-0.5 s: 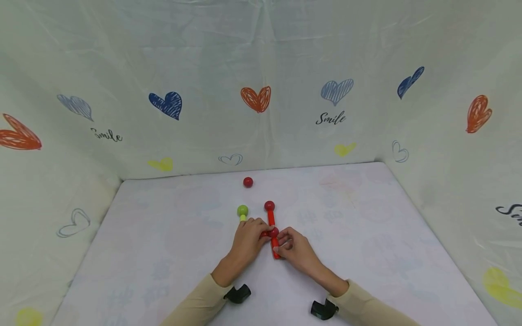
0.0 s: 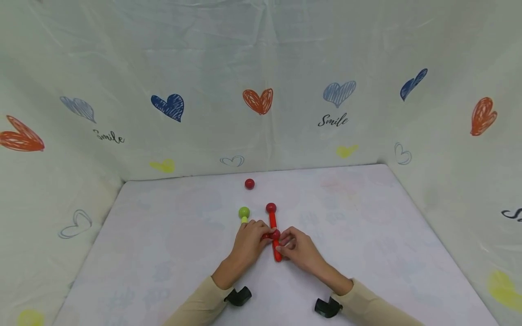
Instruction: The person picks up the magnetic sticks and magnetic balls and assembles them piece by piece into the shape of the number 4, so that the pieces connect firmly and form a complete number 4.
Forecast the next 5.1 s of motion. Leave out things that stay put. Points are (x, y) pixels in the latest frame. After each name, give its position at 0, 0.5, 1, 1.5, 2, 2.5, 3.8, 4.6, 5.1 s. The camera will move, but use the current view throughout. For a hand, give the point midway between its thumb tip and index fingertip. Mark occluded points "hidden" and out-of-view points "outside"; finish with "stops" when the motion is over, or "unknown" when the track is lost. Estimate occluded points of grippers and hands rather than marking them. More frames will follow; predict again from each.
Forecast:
red magnetic ball: (250, 184) (250, 184) (250, 184) (250, 184) (250, 184) (250, 184) (268, 188) (288, 220) (290, 246)
right hand: (277, 247) (281, 231) (275, 205) (264, 189) (255, 184) (251, 182) (263, 189) (284, 222) (287, 250)

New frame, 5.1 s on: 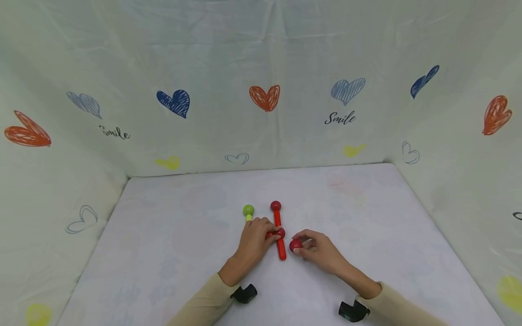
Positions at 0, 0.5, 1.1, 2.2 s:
red magnetic ball: (295, 245) (291, 267) (286, 268) (284, 267)
right hand: (292, 249) (287, 270) (284, 272) (296, 243)

